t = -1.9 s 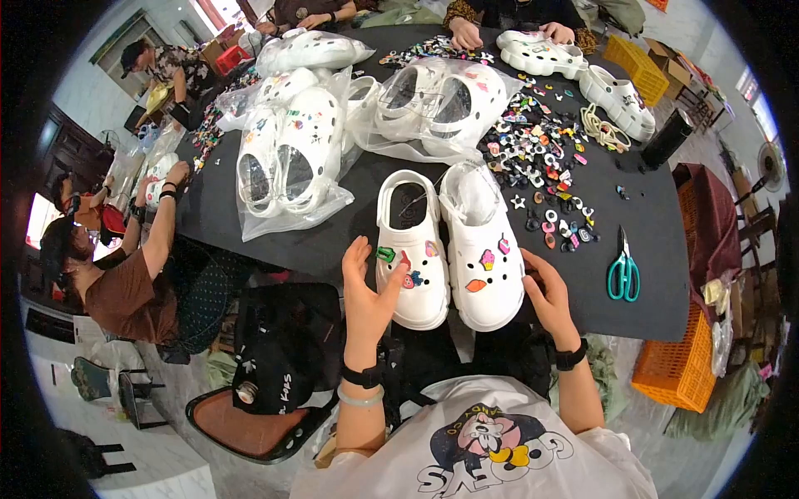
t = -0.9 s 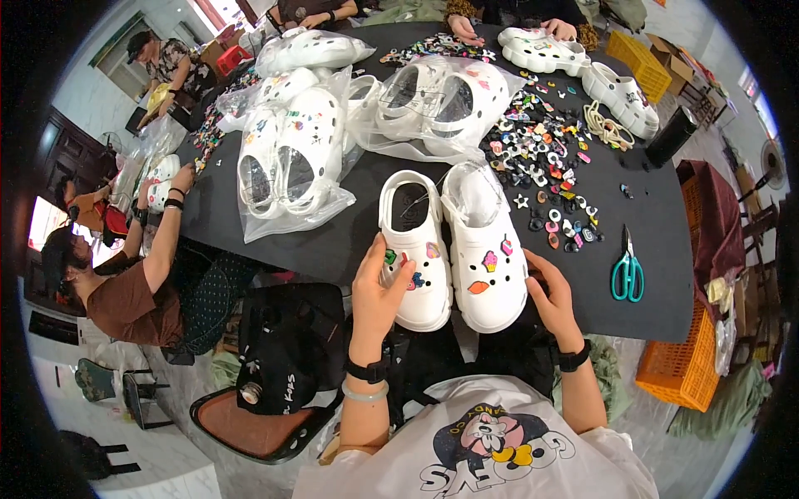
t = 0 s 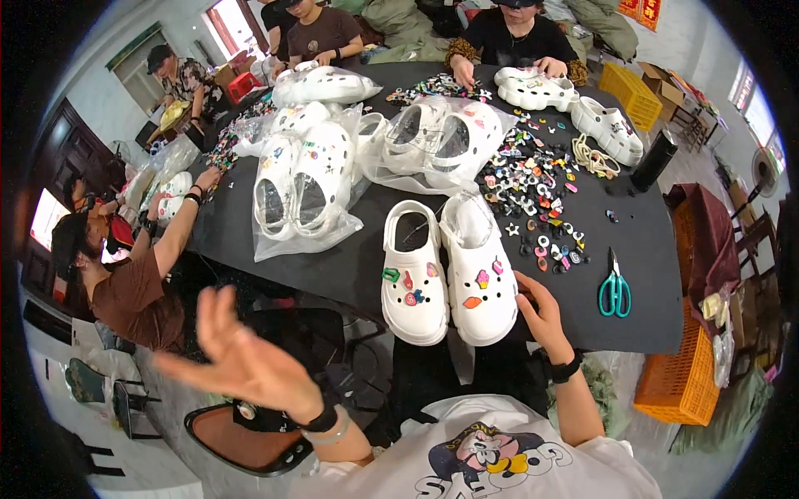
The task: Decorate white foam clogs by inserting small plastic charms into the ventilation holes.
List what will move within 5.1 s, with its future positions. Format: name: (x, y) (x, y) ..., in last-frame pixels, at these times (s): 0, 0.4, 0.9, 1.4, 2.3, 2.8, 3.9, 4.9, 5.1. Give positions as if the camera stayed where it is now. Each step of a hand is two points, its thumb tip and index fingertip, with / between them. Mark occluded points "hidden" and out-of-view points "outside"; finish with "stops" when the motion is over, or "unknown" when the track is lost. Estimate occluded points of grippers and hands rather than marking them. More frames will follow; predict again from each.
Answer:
small pink charm: (541, 252) (541, 252) (541, 252) (541, 252) (541, 252) (541, 252) (539, 254) (528, 297) (495, 299)
left hand: (235, 327)/(154, 348) (373, 288)/(359, 266) (393, 282)/(384, 272) (387, 287)/(382, 268) (419, 264)/(423, 239) (437, 258)/(453, 241) (466, 329)/(451, 288) (484, 334)/(471, 294) (483, 327)/(468, 297)
right hand: (516, 298)/(518, 274) (514, 299)/(515, 276) (516, 299)/(516, 276) (514, 299)/(515, 274) (506, 305)/(508, 278) (505, 313)/(512, 278) (539, 267)/(542, 253) (533, 288)/(521, 288) (502, 299)/(497, 293)

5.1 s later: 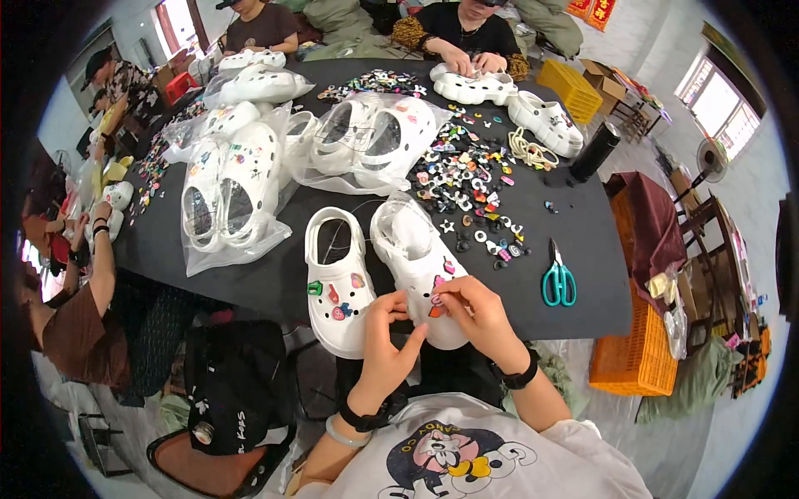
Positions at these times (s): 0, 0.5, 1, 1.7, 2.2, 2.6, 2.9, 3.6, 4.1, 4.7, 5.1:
small pink charm: (437, 298) (407, 295) (407, 292) hidden hidden (415, 287) (425, 320) hidden hidden hidden hidden
small white star charm: (447, 226) (447, 226) (447, 226) (447, 226) (447, 226) (447, 226) (447, 226) (447, 226) (448, 216) (446, 291) (414, 309)
left hand: (426, 328)/(408, 298) (404, 301)/(397, 296) (403, 296)/(398, 291) (406, 290)/(402, 259) (414, 295)/(404, 266) (407, 292)/(404, 277) (416, 330)/(408, 319) (424, 354)/(421, 317) (425, 359)/(426, 317) (401, 332)/(395, 304) (400, 320)/(404, 303)
right hand: (444, 298)/(438, 292) (442, 311)/(441, 292) (457, 305)/(457, 295) (451, 309)/(447, 304) (454, 306)/(452, 300) (458, 309)/(456, 302) (445, 347)/(449, 323) (480, 238)/(479, 218) (448, 223)/(446, 213) (452, 298)/(433, 286) (443, 317)/(427, 293)

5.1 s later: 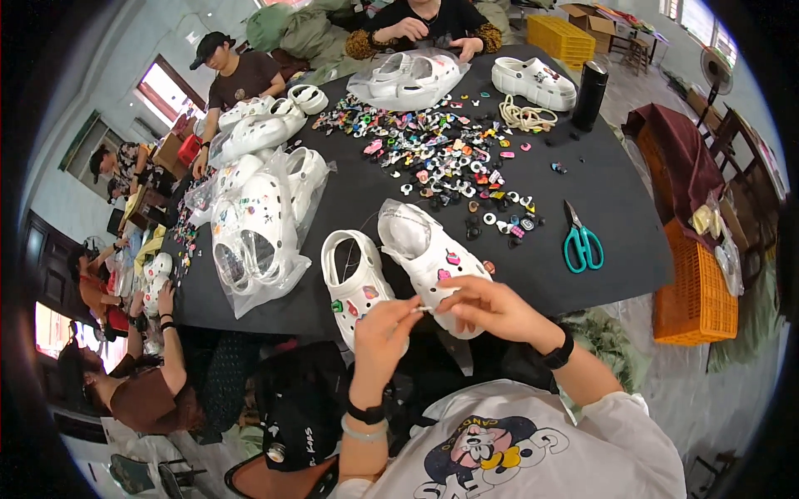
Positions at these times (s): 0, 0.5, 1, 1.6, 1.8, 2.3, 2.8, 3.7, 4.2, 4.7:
white clog with green and pink charms: (356, 284) (356, 284) (356, 284) (356, 284) (356, 284) (356, 284) (356, 284) (363, 308) (236, 333) (205, 262)
white clog with pink cupcake and orange charms: (436, 264) (436, 264) (441, 258) (441, 260) (440, 261) (430, 258) (425, 275) (418, 279) (198, 277) (176, 275)
small white star charm: (423, 308) (421, 285) hidden hidden hidden hidden hidden hidden hidden hidden
left hand: (419, 319)/(418, 303) (413, 291)/(408, 283) (413, 279)/(415, 247) (432, 280)/(438, 250) (436, 280)/(435, 252) (413, 270)/(414, 250) (371, 266)/(373, 261) (390, 291)/(388, 286) (185, 318)/(196, 305) (173, 278)/(181, 269)
right hand: (456, 309)/(439, 288) (486, 283)/(477, 271) (477, 286)/(470, 279) (480, 283)/(476, 276) (482, 280)/(479, 275) (490, 287)/(485, 270) (488, 302)/(484, 287) (487, 305)/(483, 292) (484, 307)/(481, 298) (488, 299)/(490, 295)

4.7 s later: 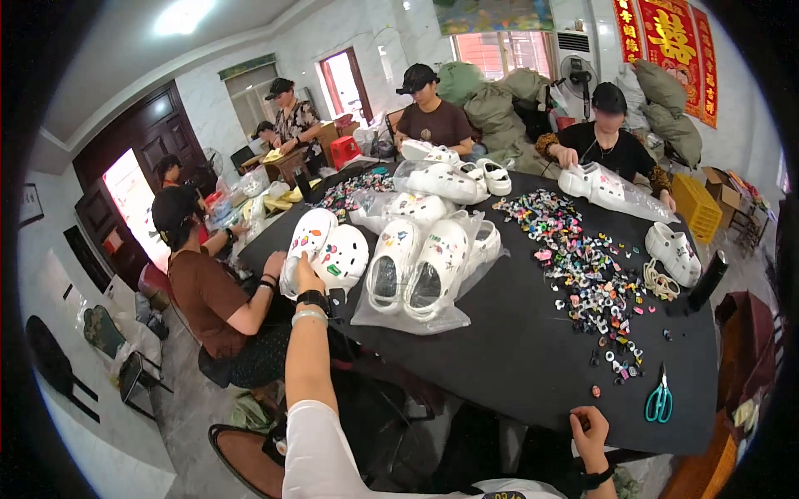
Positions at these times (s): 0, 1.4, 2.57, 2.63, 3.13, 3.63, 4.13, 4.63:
white clog with green and pink charms: (341, 258) (345, 280) stops
white clog with GOLF charm: (438, 267) (474, 300) (531, 383) (530, 386) (524, 404) (537, 320) (534, 323) (536, 334)
white clog with pizza and blue charms: (393, 264) (447, 333) (504, 429) (507, 436) (501, 453) (499, 366) (496, 358) (509, 367)
clear plastic shoe bag: (415, 274) (460, 322) (525, 399) (526, 401) (448, 396) (337, 400) (361, 416) (401, 468)
left hand: (303, 250)/(312, 248) (435, 326)/(440, 330) (459, 367)/(454, 361) (468, 367)/(466, 366) (385, 397)/(378, 383) (297, 444)/(277, 431) (327, 462)/(326, 452) (325, 452)/(325, 443)
right hand: (574, 417)/(576, 414) (564, 421)/(568, 412) (542, 446)/(553, 433) (547, 443)/(559, 436) (562, 455)/(579, 455) (549, 376)/(565, 383) (519, 378)/(528, 374) (458, 489)/(436, 442)

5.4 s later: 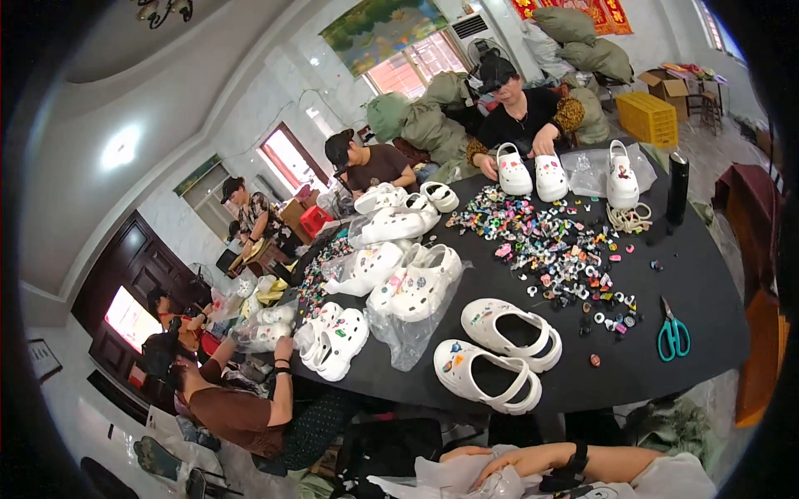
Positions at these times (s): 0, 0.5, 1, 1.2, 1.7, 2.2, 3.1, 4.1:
white clog with GOLF charm: (511, 333) (511, 333) (511, 333) (511, 333) (511, 333) (511, 333) (499, 328) (543, 351)
clear plastic shoe bag: (462, 478) (518, 457) (502, 461) (501, 454) (516, 408) (516, 323) (504, 326) (548, 354)
left hand: (457, 462)/(442, 442) (507, 462)/(486, 435) (480, 466)/(476, 453) (488, 461)/(484, 451) (501, 437)/(486, 411) (521, 426)/(511, 402) (519, 422)/(509, 419) (487, 427)/(487, 420)
right hand: (497, 487)/(479, 487) (512, 455)/(504, 451) (523, 469)/(499, 451) (512, 475)/(489, 439) (547, 412)/(521, 400) (544, 319)/(523, 313) (511, 334)/(502, 319) (548, 370)/(551, 349)

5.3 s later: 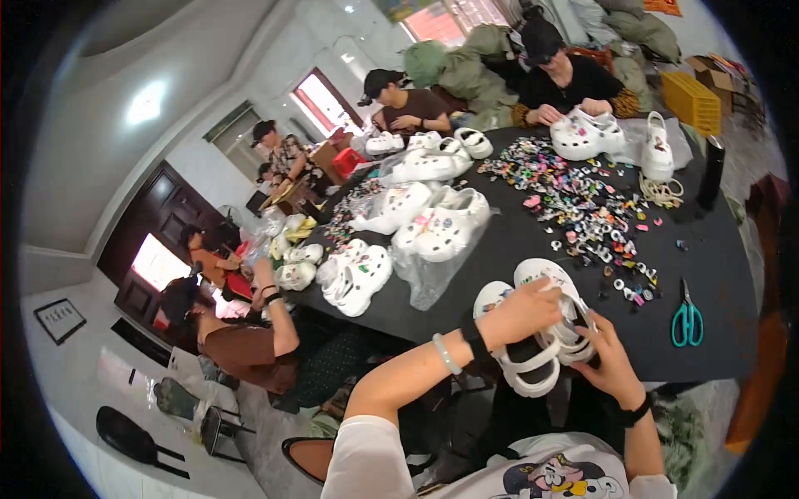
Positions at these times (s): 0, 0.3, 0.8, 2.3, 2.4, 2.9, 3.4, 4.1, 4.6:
white clog with GOLF charm: (557, 306) (506, 266) (481, 330) (490, 328) (486, 329) (489, 329) (505, 327) stops
white clog with pizza and blue charms: (514, 339) (526, 321) (532, 304) (557, 302) (556, 304) (552, 304) (549, 305) stops
clear plastic shoe bag: (564, 322) hidden hidden (487, 287) (484, 287) (481, 289) (496, 290) stops
left hand: (543, 321)/(546, 318) (506, 300)/(505, 290) (498, 275)/(488, 288) (498, 381)/(455, 342) (489, 380)/(449, 343) (497, 381)/(458, 347) (528, 379)/(477, 348) (531, 383)/(477, 349) (536, 381)/(480, 350)
right hand: (576, 366)/(579, 334) (598, 359)/(607, 325) (559, 374)/(567, 338) (567, 366)/(592, 313) (563, 367)/(587, 316) unknown

